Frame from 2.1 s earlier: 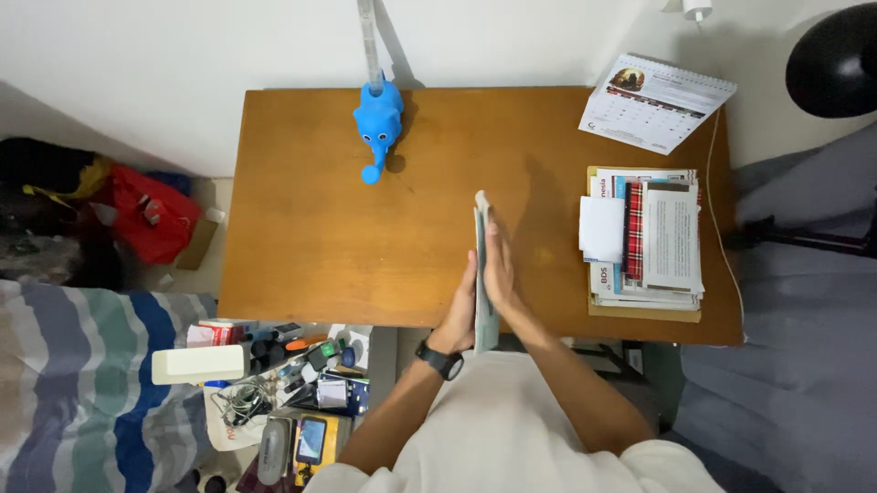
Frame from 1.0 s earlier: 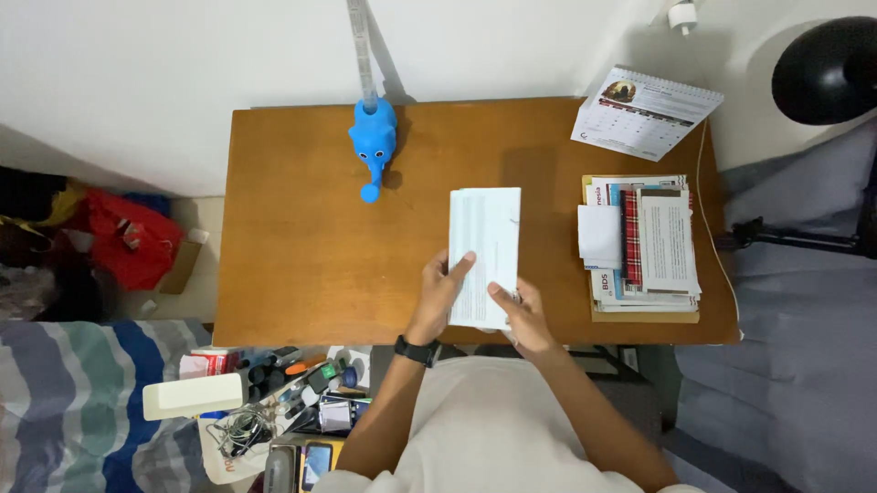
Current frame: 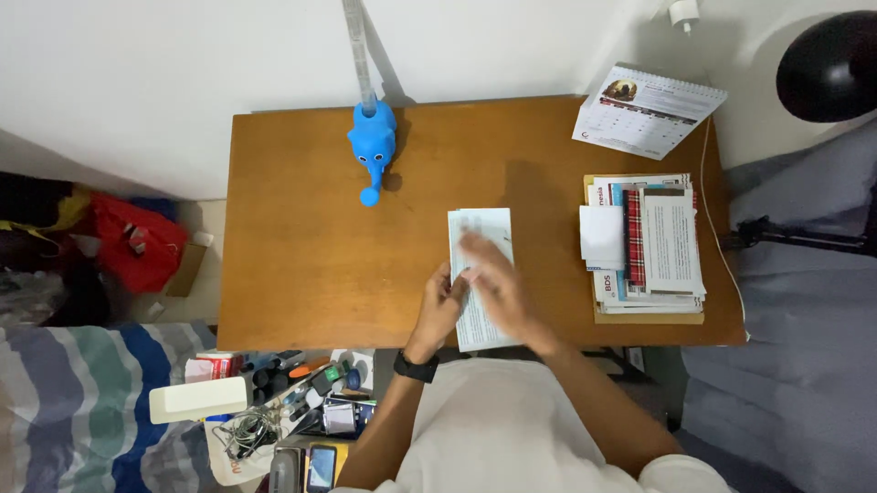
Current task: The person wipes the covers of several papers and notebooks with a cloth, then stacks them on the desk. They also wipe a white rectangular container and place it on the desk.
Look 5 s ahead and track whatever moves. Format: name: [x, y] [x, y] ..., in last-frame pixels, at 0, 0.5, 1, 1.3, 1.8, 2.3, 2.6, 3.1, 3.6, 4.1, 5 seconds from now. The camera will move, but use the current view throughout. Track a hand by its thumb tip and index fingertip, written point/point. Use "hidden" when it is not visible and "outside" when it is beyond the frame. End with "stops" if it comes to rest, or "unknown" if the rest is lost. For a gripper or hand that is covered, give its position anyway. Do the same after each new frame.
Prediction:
pale green printed paper envelope: [481, 278] [471, 269] [440, 257] [463, 278] [455, 269] [439, 263] [410, 247] [494, 258] [637, 257] [663, 230] [662, 244]
crumpled gray-white cloth: [516, 278] [510, 259] [516, 270] [461, 201] [465, 263] [470, 330] [485, 307] [476, 293] [468, 280] stops
left hand: [468, 265]/[475, 258] [454, 254]/[461, 250] [421, 252]/[426, 249] [443, 266]/[452, 254] [440, 259]/[439, 253] [429, 255]/[425, 249] [396, 243]/[394, 242] [486, 252]/[483, 246] [619, 273]/[600, 249] [654, 261]/[641, 237] [565, 312]/[565, 302]
right hand: [476, 264]/[464, 237] [508, 221]/[491, 212] [505, 275]/[503, 255] [465, 244]/[453, 215] [479, 253]/[452, 257] [472, 261]/[439, 268] [472, 289]/[475, 279] [523, 282]/[527, 272] [660, 284]/[667, 270] [679, 262]/[695, 248] [569, 317]/[564, 309]

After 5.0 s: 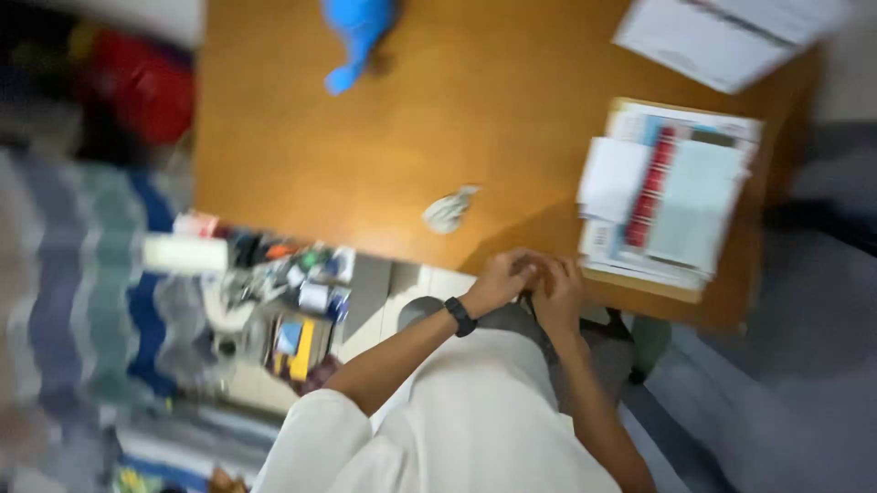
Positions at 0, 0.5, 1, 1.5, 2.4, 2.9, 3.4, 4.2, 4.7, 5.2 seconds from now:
crumpled gray-white cloth: [448, 211] [448, 211] [448, 211] [448, 211] [448, 211] [448, 211] [448, 211] [448, 211] [451, 205] [409, 165]
long white rectangular container: [185, 255] [185, 255] [185, 255] [185, 255] [185, 255] [185, 244] [183, 247] [250, 276] [353, 248] [401, 232]
left hand: [539, 264]/[544, 253] [395, 355]/[398, 343] [350, 396]/[350, 383] [330, 385]/[330, 373] [218, 267]/[222, 274] [224, 261]/[227, 262] [219, 267]/[221, 264] [218, 277]/[255, 261] [317, 237]/[362, 228] [372, 193]/[427, 210]
right hand: [544, 270]/[541, 261] [420, 347]/[417, 339] [414, 346]/[412, 338] [401, 323]/[397, 320] [211, 249]/[218, 243] [221, 236]/[224, 229] [219, 231]/[221, 231] [290, 284]/[296, 283] [450, 206]/[442, 196] [412, 186]/[402, 180]

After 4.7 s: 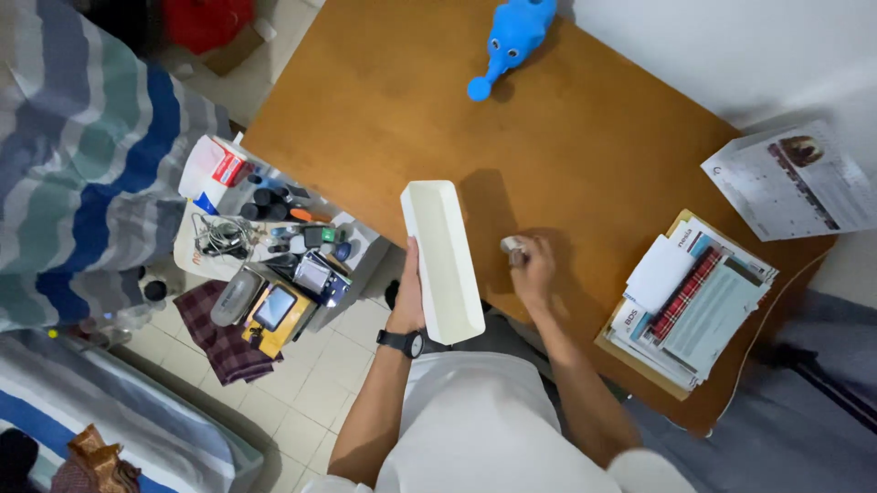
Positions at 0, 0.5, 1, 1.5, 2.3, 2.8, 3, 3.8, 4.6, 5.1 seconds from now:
crumpled gray-white cloth: [514, 249] [522, 206] [463, 263] [529, 181] [472, 295] [499, 249] [539, 187] [516, 217] [482, 269] [568, 222]
long white rectangular container: [443, 260] [510, 265] [478, 237] [505, 258] [505, 230] [505, 243] [517, 262] [517, 245] [498, 212] [513, 264]
left hand: [412, 236]/[452, 244] [502, 221]/[536, 254] [460, 197]/[503, 227] [502, 210]/[536, 248] [487, 198]/[525, 222] [486, 198]/[525, 228] [498, 211]/[535, 245] [508, 191]/[532, 235] [487, 178]/[516, 197] [510, 206]/[501, 246]
right hand: [516, 251]/[514, 239] [521, 226]/[517, 218] [461, 267]/[459, 257] [537, 192]/[533, 184] [480, 304]/[475, 296] [497, 248]/[496, 238] [546, 198]/[546, 182] [522, 231]/[519, 219] [476, 293]/[477, 274] [543, 224]/[546, 220]

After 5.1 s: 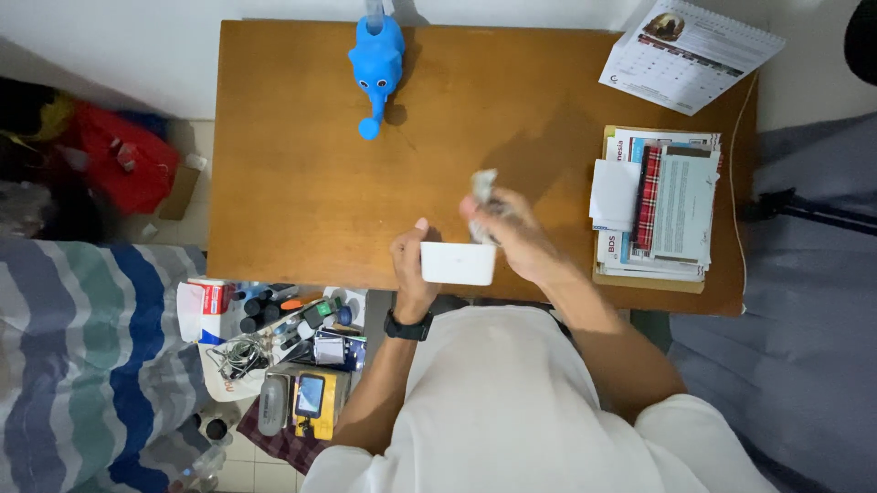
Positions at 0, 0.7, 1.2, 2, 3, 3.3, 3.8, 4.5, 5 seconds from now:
crumpled gray-white cloth: [485, 203] [511, 203] [494, 202] [509, 224] [517, 202] [491, 229] [475, 211] [462, 187] [466, 183]
long white rectangular container: [458, 263] [477, 239] [480, 229] [456, 249] [464, 238] [464, 246] [462, 242] [516, 222] [501, 219]
left hand: [425, 218]/[435, 255] [412, 207]/[429, 231] [394, 221]/[392, 246] [446, 216]/[443, 267] [428, 224]/[438, 257] [423, 213]/[451, 244] [407, 208]/[434, 248] [439, 212]/[438, 224] [423, 215]/[422, 226]
right hand: [459, 218]/[467, 210] [482, 194]/[496, 230] [489, 203]/[496, 214] [478, 207]/[488, 224] [493, 191]/[487, 196] [476, 220]/[475, 223] [486, 212]/[476, 216] [467, 215]/[464, 204] [479, 212]/[478, 187]

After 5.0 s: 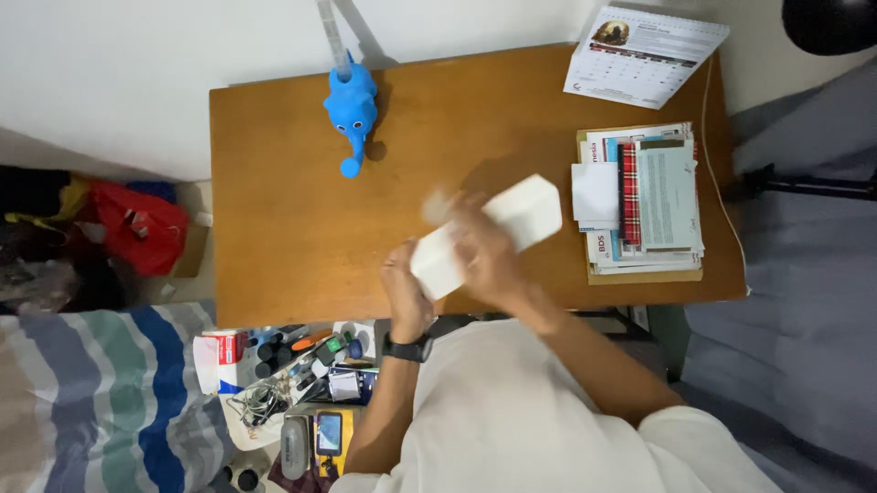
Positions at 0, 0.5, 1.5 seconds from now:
crumpled gray-white cloth: [437, 208] [513, 180] [448, 305]
left hand: [412, 242]/[413, 253] [394, 254]/[392, 269] [440, 242]/[457, 246]
right hand: [454, 234]/[450, 210] [537, 163]/[524, 168] [438, 291]/[447, 294]

